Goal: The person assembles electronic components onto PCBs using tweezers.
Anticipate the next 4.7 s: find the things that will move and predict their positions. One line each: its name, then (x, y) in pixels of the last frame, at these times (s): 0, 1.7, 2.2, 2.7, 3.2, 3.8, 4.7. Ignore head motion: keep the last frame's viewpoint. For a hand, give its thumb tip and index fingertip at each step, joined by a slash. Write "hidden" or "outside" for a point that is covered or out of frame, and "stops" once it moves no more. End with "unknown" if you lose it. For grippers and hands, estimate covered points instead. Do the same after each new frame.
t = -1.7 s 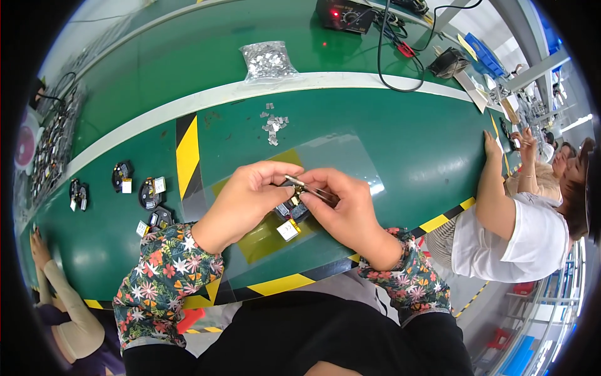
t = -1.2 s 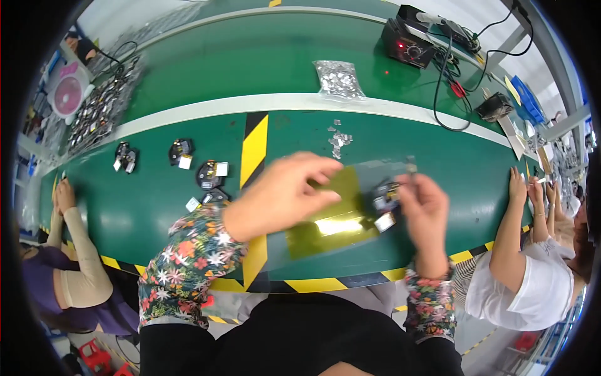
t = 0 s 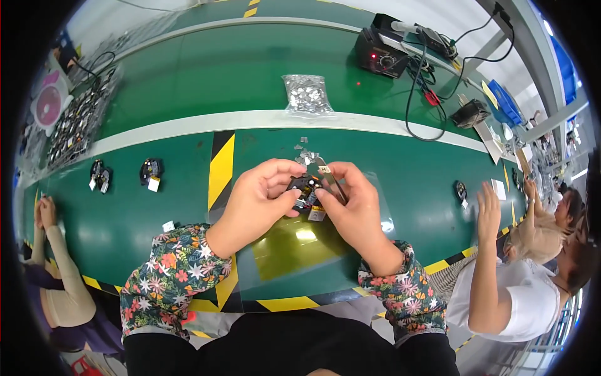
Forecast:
metal tweezers: (331, 180) (335, 187) (327, 193) (323, 201) (326, 197) (322, 204) (375, 164)
round black PCB module with battery: (306, 193) (302, 216) (301, 216) (300, 215) (301, 215) (302, 216) (305, 220)
left hand: (304, 195)/(308, 172) (306, 209)/(315, 198) (306, 209)/(314, 199) (307, 205)/(315, 195) (307, 207)/(317, 195) (307, 209)/(317, 198) (311, 212)/(320, 203)
right hand: (323, 193)/(328, 173) (327, 198)/(328, 195) (323, 203)/(325, 199) (319, 211)/(320, 204) (323, 207)/(323, 200) (321, 206)/(324, 201) (359, 175)/(354, 175)

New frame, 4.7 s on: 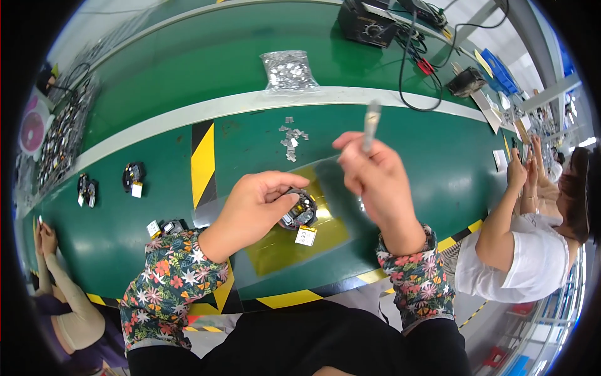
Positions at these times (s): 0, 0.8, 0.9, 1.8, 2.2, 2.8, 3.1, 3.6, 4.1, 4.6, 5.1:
metal tweezers: (369, 141) (388, 201) (388, 202) (389, 199) (387, 191) (370, 193) (370, 193) (401, 200) (333, 268) (330, 257) (359, 210)
round black PCB module with battery: (297, 210) (304, 241) (304, 242) (305, 236) (310, 235) (314, 237) (313, 238) (309, 239) (317, 239) (317, 231) (347, 207)
left hand: (303, 200)/(312, 188) (316, 236)/(326, 229) (316, 236)/(327, 229) (317, 234)/(327, 227) (318, 237)/(330, 225) (315, 241)/(333, 226) (322, 240)/(334, 227) (322, 237)/(330, 230) (316, 234)/(330, 225) (319, 226)/(333, 220) (323, 220)/(330, 183)
right hand: (352, 155)/(347, 156) (372, 206)/(368, 203) (372, 207)/(368, 203) (373, 203)/(369, 196) (381, 190)/(376, 182) (356, 201)/(354, 189) (356, 202)/(354, 190) (389, 200)/(386, 191) (351, 249)/(333, 233) (347, 242)/(332, 227) (361, 216)/(364, 197)

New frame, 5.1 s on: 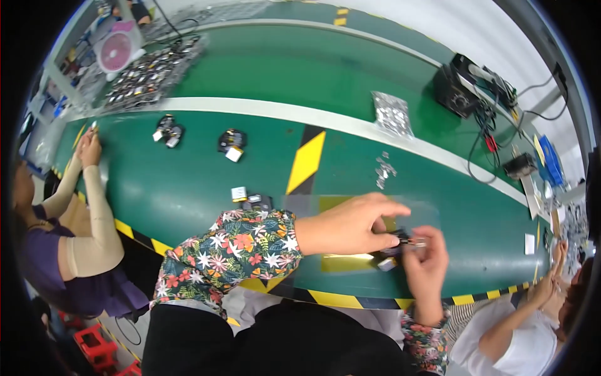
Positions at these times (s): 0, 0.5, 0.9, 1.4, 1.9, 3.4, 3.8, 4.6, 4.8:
metal tweezers: (415, 243) (437, 230) (356, 254) (345, 250) (367, 239) (397, 163) (410, 172) (395, 206) (393, 209)
round black PCB module with battery: (393, 244) (517, 246) stops
round black PCB module with battery: (257, 203) (257, 203) (257, 203) (256, 203) (375, 186) (372, 235) (375, 221) stops
round black PCB module with battery: (165, 126) (170, 118) (255, 113) stops
round black PCB module with battery: (175, 134) (176, 130) (257, 139) stops
left hand: (393, 238)/(407, 211) (208, 129)/(197, 117) (262, 144)/(260, 126) (255, 197)/(262, 185) (371, 184)/(383, 170) (381, 233)/(388, 227) (378, 217)/(389, 209) (377, 213)/(383, 207) (377, 214)/(383, 208)
right hand: (415, 248)/(423, 233) (448, 241)/(444, 227) (372, 253)/(372, 231) (367, 250)/(369, 225) (390, 239)/(389, 223) (402, 176)/(406, 169) (412, 175)/(412, 171) (389, 210)/(392, 206) (388, 210)/(394, 208)

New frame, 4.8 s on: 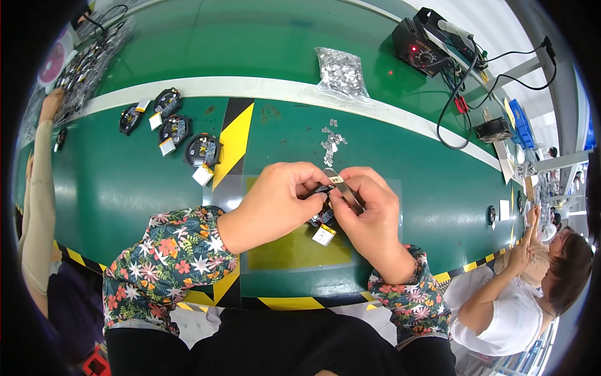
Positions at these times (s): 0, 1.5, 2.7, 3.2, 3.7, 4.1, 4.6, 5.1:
metal tweezers: (346, 192) (423, 178) (400, 250) (404, 235) (393, 229) (392, 228) (393, 228) (439, 244)
round black PCB module with battery: (321, 207) (318, 226) (314, 260) (319, 253) stops
left hand: (326, 199)/(333, 191) (329, 221)/(339, 214) (327, 258)/(341, 252) (330, 255)/(341, 247) (326, 254)/(342, 242) (319, 256)/(340, 245) (329, 257)/(341, 246) (335, 252)/(343, 246)
right hand: (340, 194)/(346, 191) (419, 174)/(399, 186) (381, 246)/(379, 238) (400, 233)/(398, 219) (378, 233)/(380, 217) (372, 233)/(374, 217) (372, 232)/(376, 217) (413, 238)/(412, 227)

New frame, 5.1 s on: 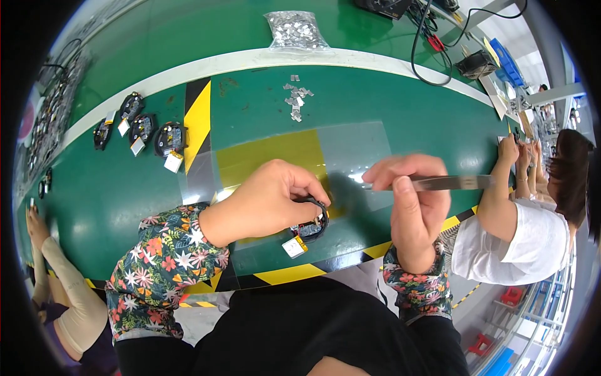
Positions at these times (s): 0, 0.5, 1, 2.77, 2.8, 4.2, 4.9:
metal tweezers: (432, 183) (336, 241) (329, 198) (320, 195) (320, 198) (371, 97) (325, 147)
round black PCB module with battery: (308, 218) (313, 216) (290, 212) (303, 182) (302, 186) (467, 155) (467, 155)
round black PCB module with battery: (171, 139) (171, 139) (171, 139) (171, 139) (171, 139) (174, 147) (301, 152)
left hand: (322, 213)/(331, 206) (316, 206)/(330, 200) (306, 201)/(319, 192) (311, 183)/(318, 170) (311, 183)/(319, 169) (166, 137)/(177, 123) (298, 149)/(299, 127)
right hand: (400, 181)/(396, 169) (352, 219)/(335, 205) (340, 218)/(324, 200) (328, 199)/(325, 173) (327, 198)/(326, 171) (387, 117)/(390, 107) (314, 169)/(319, 130)

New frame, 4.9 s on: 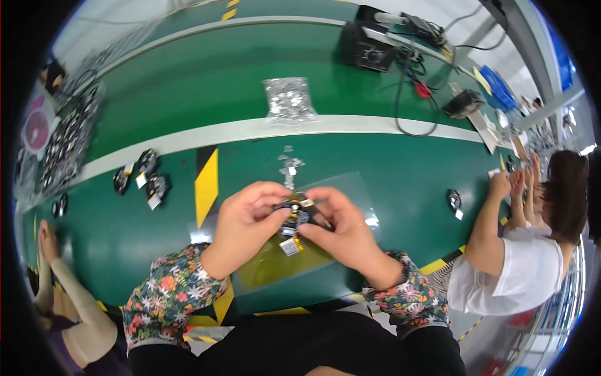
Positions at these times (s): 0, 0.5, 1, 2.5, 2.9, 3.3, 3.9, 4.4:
metal tweezers: (315, 211) (351, 178) (305, 155) (327, 193) (315, 205) (310, 213) (316, 194) (307, 198)
round black PCB module with battery: (294, 216) (294, 244) (295, 242) (291, 231) (290, 232) (290, 233) (293, 236) (286, 237)
left hand: (292, 213)/(293, 194) (297, 233)/(303, 224) (300, 236)/(307, 225) (294, 225)/(299, 215) (294, 223)/(296, 216) (295, 225)/(296, 218) (292, 229)/(298, 219) (291, 230)/(298, 222)
right hand: (306, 230)/(309, 197) (336, 188)/(334, 182) (311, 167)/(313, 157) (316, 208)/(315, 205) (309, 219)/(309, 218) (305, 219)/(307, 216) (304, 227)/(311, 214) (297, 231)/(305, 219)

